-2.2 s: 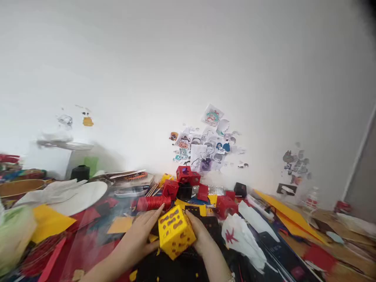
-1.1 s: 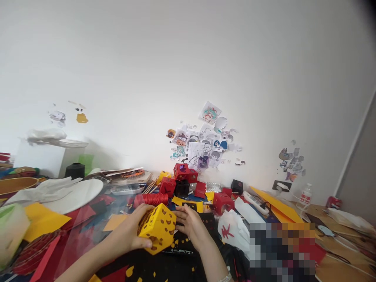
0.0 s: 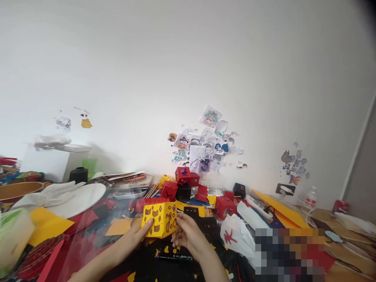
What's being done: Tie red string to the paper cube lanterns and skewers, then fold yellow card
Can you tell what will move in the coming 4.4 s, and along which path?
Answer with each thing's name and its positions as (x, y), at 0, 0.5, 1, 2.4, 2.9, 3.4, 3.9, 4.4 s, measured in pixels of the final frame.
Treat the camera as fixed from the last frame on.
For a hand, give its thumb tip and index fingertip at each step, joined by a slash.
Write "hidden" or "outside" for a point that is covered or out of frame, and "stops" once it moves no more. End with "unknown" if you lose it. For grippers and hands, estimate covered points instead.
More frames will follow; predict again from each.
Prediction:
yellow paper cube lantern: (159, 219) (160, 216) (158, 219) (160, 233) (160, 235) (170, 247) (171, 257) (167, 220)
spool of red string: (147, 204) (147, 204) (147, 204) (147, 204) (149, 192) (164, 164) (206, 139) (228, 159)
left hand: (154, 217)/(156, 231) (154, 213)/(160, 221) (150, 210)/(149, 236) (152, 247)/(157, 220) (154, 261)/(162, 224) (166, 276)/(175, 235) (165, 280)/(175, 239) (165, 228)/(164, 208)
right hand: (177, 215)/(173, 218) (179, 212)/(169, 213) (178, 211)/(172, 216) (201, 206)/(201, 204) (153, 213)/(156, 198) (173, 183)/(179, 177) (220, 153)/(213, 157) (233, 169)/(224, 171)

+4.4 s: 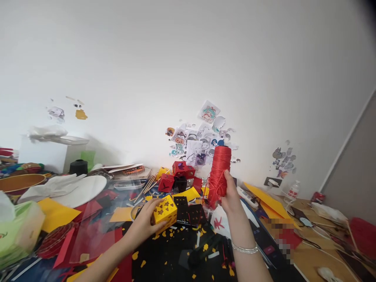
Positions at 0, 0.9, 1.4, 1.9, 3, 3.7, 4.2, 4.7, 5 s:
yellow paper cube lantern: (164, 212) (155, 214) stops
spool of red string: (219, 174) (206, 202) (213, 201) (217, 201) (197, 214) (202, 236) stops
left hand: (163, 218)/(162, 201) (182, 245)/(182, 237) (192, 213)/(184, 222) (159, 183)/(161, 192) (169, 185)/(170, 193) (184, 201)/(180, 213) (187, 213)/(185, 222) (185, 213)/(184, 223) (184, 212)/(182, 222)
right hand: (225, 171)/(217, 171) (203, 192)/(192, 193) unknown

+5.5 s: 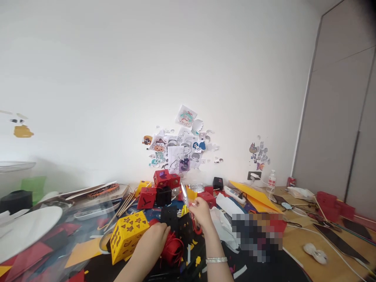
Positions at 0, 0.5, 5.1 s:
spool of red string: (172, 248) (172, 248) (175, 213)
red and yellow scissors: (188, 202) (194, 199) (181, 220)
left hand: (168, 226)/(168, 237) (170, 216)/(172, 224) (148, 198)/(135, 218)
right hand: (190, 208)/(194, 207) (203, 193)/(203, 196) (185, 200)/(172, 218)

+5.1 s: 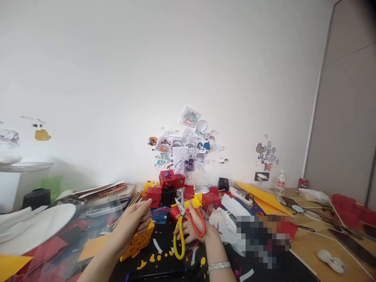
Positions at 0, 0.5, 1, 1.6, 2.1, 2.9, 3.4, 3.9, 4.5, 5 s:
yellow paper cube lantern: (137, 240) (137, 240) (137, 240) (137, 240) (137, 240) (137, 234) (149, 231) (151, 232) (150, 230) (131, 213)
spool of red string: (178, 212) (178, 214) (175, 219) (171, 224) stops
red and yellow scissors: (186, 220) (188, 220) (194, 219) (200, 218) (203, 223) stops
cut length of red string: hidden hidden (158, 228) (152, 227) (161, 215) (176, 209) (162, 220) (163, 222) (164, 220) (176, 207)
left hand: (153, 197)/(141, 216) (153, 199)/(139, 215) (142, 195)/(145, 198) (146, 204)/(147, 197) (163, 215)/(162, 219) (138, 237)/(137, 212) (150, 240)/(160, 219) (152, 247)/(163, 224) (154, 241)/(159, 217) (128, 201)/(126, 195)
right hand: (190, 201)/(177, 218) (190, 202)/(185, 209) unknown

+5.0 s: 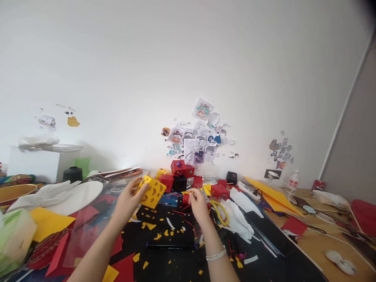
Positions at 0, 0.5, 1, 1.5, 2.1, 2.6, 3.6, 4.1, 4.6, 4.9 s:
yellow paper cube lantern: (151, 192) (151, 199) (159, 208) (151, 224) stops
thin roll of tape: hidden hidden hidden hidden (140, 210) (143, 185) (167, 187) stops
cut length of red string: (187, 193) (181, 198) (175, 203) (175, 204) (172, 203) (166, 206) hidden hidden hidden hidden
left hand: (147, 182)/(144, 177) (147, 182)/(150, 183) (164, 201)/(163, 191) (145, 204)/(153, 205) (145, 216)/(145, 216) (142, 184)/(143, 190) (163, 199)/(169, 200) (161, 200)/(168, 201) (161, 200)/(163, 205) (163, 201)/(170, 199)
right hand: (190, 194)/(185, 193) (161, 224)/(167, 216) (178, 202)/(178, 208) (176, 201)/(173, 207) (173, 201)/(171, 205) (168, 204)/(165, 207) (178, 195)/(177, 188) (177, 195)/(178, 189) (173, 199)/(173, 200) (176, 197)/(177, 188)

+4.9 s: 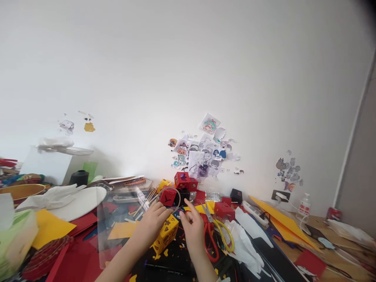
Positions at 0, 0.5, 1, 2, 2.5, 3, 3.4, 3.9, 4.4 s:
thin roll of tape: (169, 199) (167, 202) (167, 203) (142, 220) (128, 229) stops
left hand: (167, 215)/(174, 213) (172, 215)/(172, 215) (171, 213)/(167, 221) unknown
right hand: (181, 211)/(181, 201) (176, 219)/(172, 220) (177, 218)/(173, 227) (181, 217)/(177, 211) (176, 222)/(171, 210) (178, 219)/(175, 213) (180, 217)/(174, 214) (179, 217)/(173, 212) (178, 212)/(175, 219)

